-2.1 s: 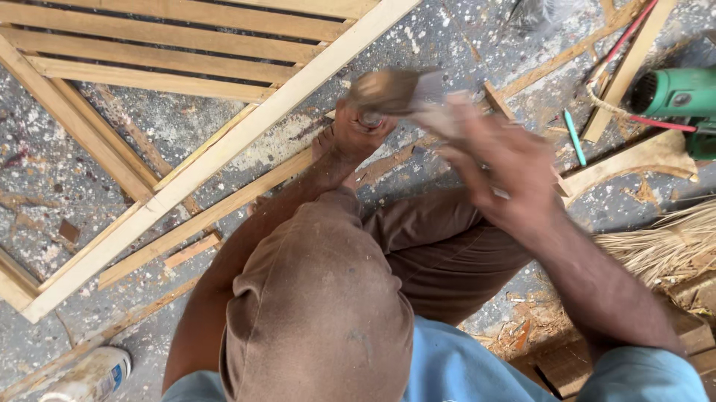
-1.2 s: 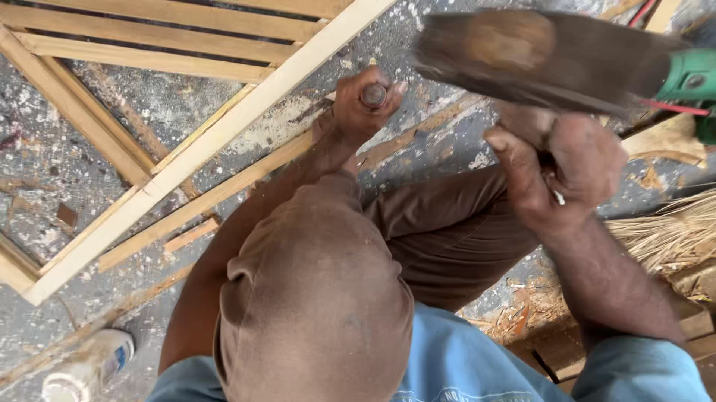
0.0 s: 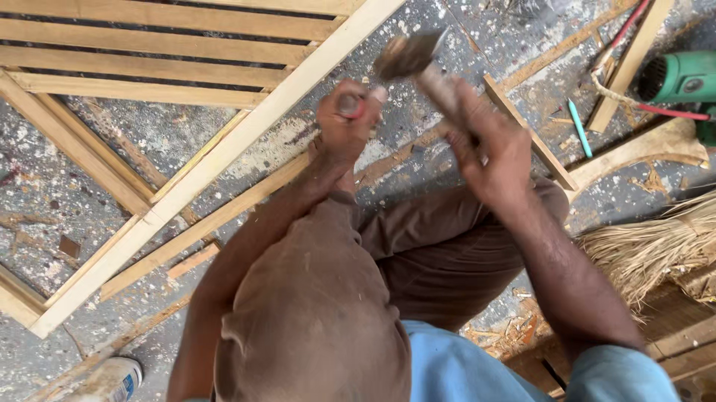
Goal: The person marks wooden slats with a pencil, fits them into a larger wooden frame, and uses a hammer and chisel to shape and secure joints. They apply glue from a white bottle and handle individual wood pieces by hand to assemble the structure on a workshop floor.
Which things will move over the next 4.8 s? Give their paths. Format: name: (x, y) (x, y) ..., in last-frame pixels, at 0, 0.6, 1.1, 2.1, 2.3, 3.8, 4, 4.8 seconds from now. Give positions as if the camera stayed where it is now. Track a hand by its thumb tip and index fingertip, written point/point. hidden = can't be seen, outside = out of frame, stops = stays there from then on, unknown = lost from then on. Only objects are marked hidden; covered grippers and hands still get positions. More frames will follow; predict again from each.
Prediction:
hammer with wooden handle: (439, 89) (432, 70) (445, 76) stops
chisel with green and red handle: (349, 106) (291, 118) (274, 133) stops
long wooden slat with angled ends: (229, 210) (229, 210) (227, 204) (212, 214) (215, 217) outside outside outside
short flat wooden offcut: hidden (354, 116) (340, 117) (347, 108) stops
left hand: (384, 95)/(373, 100) (317, 128)/(291, 122) (309, 171)/(299, 154) (315, 160)/(300, 169) (315, 160)/(303, 172) outside unknown
right hand: (441, 127)/(459, 85) (423, 90)/(457, 38) (366, 133)/(343, 103) (355, 121)/(349, 105) (358, 119)/(355, 108) outside outside outside

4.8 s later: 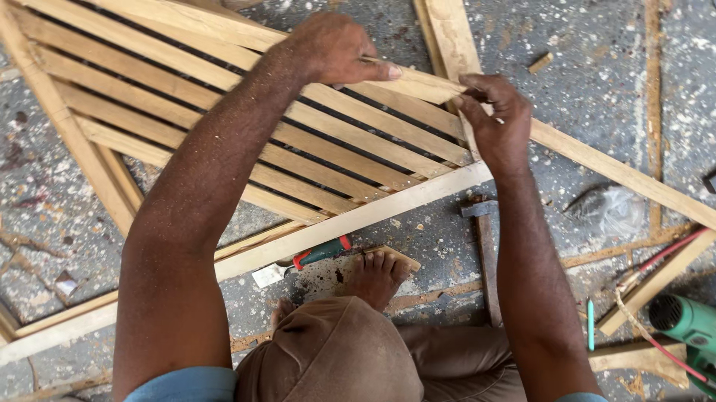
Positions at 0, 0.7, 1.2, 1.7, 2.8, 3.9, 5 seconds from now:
long wooden slat with angled ends: (274, 40) (327, 18) (336, 13) (328, 26) (315, 30) (321, 33) (342, 46)
small wooden spacer wedge: (540, 63) (540, 63) (540, 63) (540, 63) (546, 60) (452, 107) (467, 107)
left hand: (397, 76)/(361, 67) (422, 80)/(393, 53) (427, 87)/(410, 41) (417, 90)/(397, 46) (398, 77)/(401, 45) stops
right hand: (458, 97)/(463, 85) (479, 87)/(474, 76) (470, 102)/(476, 81) (454, 105)/(457, 82) (549, 43)/(551, 31) (454, 111)/(452, 103) (471, 113)/(475, 97)

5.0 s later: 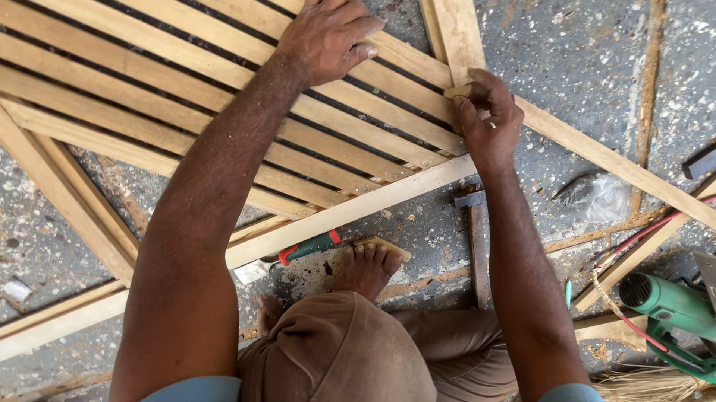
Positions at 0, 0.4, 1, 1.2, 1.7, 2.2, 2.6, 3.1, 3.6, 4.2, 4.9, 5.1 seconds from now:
long wooden slat with angled ends: (319, 17) (320, 16) (342, 24) (314, 10) (306, 4) outside outside outside outside outside outside outside
small wooden spacer wedge: (458, 92) (445, 91) (478, 91) (479, 88) (449, 95) (430, 80) (472, 80) (469, 92) (443, 91) (522, 191) (512, 182) (515, 181)
left hand: (380, 51)/(386, 16) (385, 48)/(389, 14) (387, 53)/(389, 8) (401, 64)/(405, 13) (402, 69)/(405, 31) (406, 61)/(411, 21) (405, 59)/(389, 17) (405, 65)/(384, 28) (407, 70)/(384, 27) (400, 72)/(377, 29) (396, 74)/(373, 34) (395, 69)/(377, 27)
right hand: (461, 97)/(466, 81) (452, 98)/(455, 91) (479, 94)/(486, 88) (479, 94)/(487, 90) (453, 98)/(459, 93) (435, 79)/(440, 78) (476, 78)/(482, 76) (467, 97)/(474, 87) (441, 96)/(444, 88) (514, 188)/(523, 187) (508, 180)/(513, 174) (508, 180)/(512, 174)

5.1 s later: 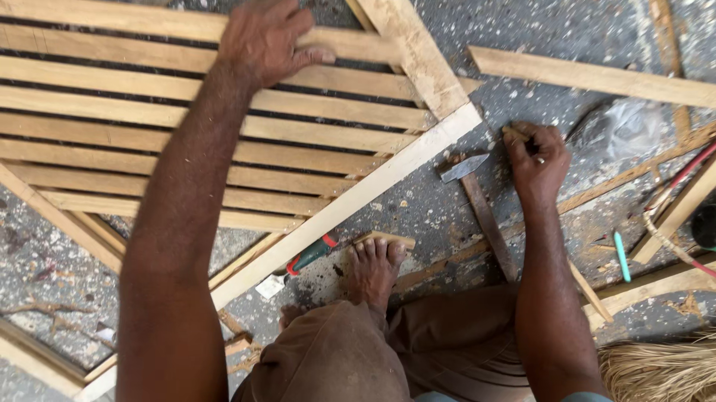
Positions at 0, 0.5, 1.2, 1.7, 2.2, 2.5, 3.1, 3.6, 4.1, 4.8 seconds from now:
long wooden slat with angled ends: (201, 27) (226, 191) outside (260, 389) (275, 381) (283, 360) (288, 352) (288, 352) (288, 351) (294, 343)
short flat wooden offcut: (389, 238) (389, 238) (402, 237) (400, 242) (402, 240) stops
small wooden spacer wedge: (514, 133) (516, 140) (521, 152) (521, 152) (521, 152) (521, 152) hidden hidden hidden hidden
left hand: (339, 57)/(310, 21) (336, 160)/(292, 132) (349, 254)/(325, 239) (368, 255)/(353, 234) (349, 261)/(339, 251) (341, 269)/(338, 250) (338, 270)/(334, 250) (340, 268)/(337, 250) (338, 267)/(338, 251) (334, 273)/(335, 255)
right hand: (511, 132)/(514, 125) (492, 135)/(491, 134) (415, 226)/(396, 207) (412, 229)/(387, 214) (420, 223)/(393, 209) (423, 217)/(394, 210) (429, 224)/(402, 211) (427, 219)/(399, 212) stops

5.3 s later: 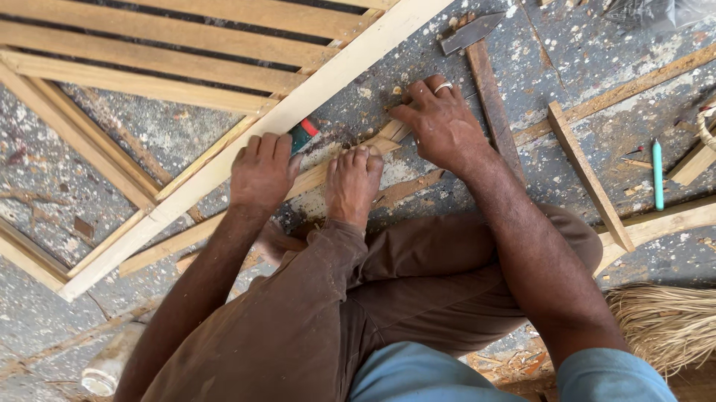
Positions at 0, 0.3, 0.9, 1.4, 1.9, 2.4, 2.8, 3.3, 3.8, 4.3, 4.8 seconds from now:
hammer with wooden handle: (488, 92) (488, 92) (488, 92) (488, 92) (488, 92) (488, 92) (501, 101) (525, 120) (498, 215) (454, 187) (463, 207)
chisel with green and red handle: (295, 137) (304, 136) (301, 97) (393, 91) (374, 96) (372, 96) (368, 117) (383, 129) (381, 149) (383, 147) (384, 141)
left hand: (300, 160)/(284, 136) (307, 154)/(290, 136) (336, 97)/(321, 77) (436, 95)/(426, 89) (418, 89)/(412, 84) (414, 94)/(403, 104) (408, 110)/(388, 120) (425, 126)/(402, 133) (421, 144)/(414, 136) (433, 138)/(421, 130) (422, 132)/(422, 113)
right hand: (425, 120)/(397, 113) (421, 124)/(396, 114) (410, 133)/(403, 114) (398, 132)/(401, 132) (396, 133)/(395, 117) (400, 129)/(395, 124) (489, 118)/(514, 72) (513, 119)/(531, 79) (498, 244)/(524, 212) (489, 221)/(487, 206) (487, 243)/(489, 232)

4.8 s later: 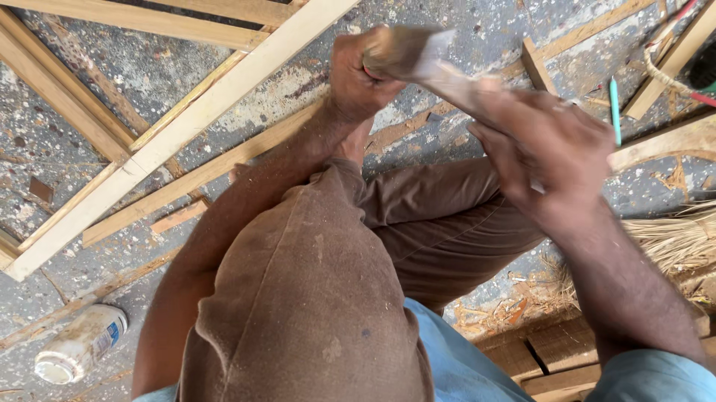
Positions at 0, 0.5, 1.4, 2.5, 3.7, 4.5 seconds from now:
hammer with wooden handle: (459, 87) (532, 103) (447, 71) (489, 38) (476, 34) (468, 60)
chisel with green and red handle: (375, 67) (379, 64) (378, 61) (373, 61) (373, 58) (326, 81)
left hand: (409, 61)/(409, 40) (407, 61)/(394, 57) (414, 62)/(396, 65) (402, 55)/(390, 55) (400, 53)/(389, 51) (388, 92)/(375, 44)
right hand: (480, 126)/(484, 104) (513, 133)/(524, 112) (478, 109)/(474, 83) (496, 102)/(493, 83) (478, 98)/(500, 57) (448, 66)/(471, 35)

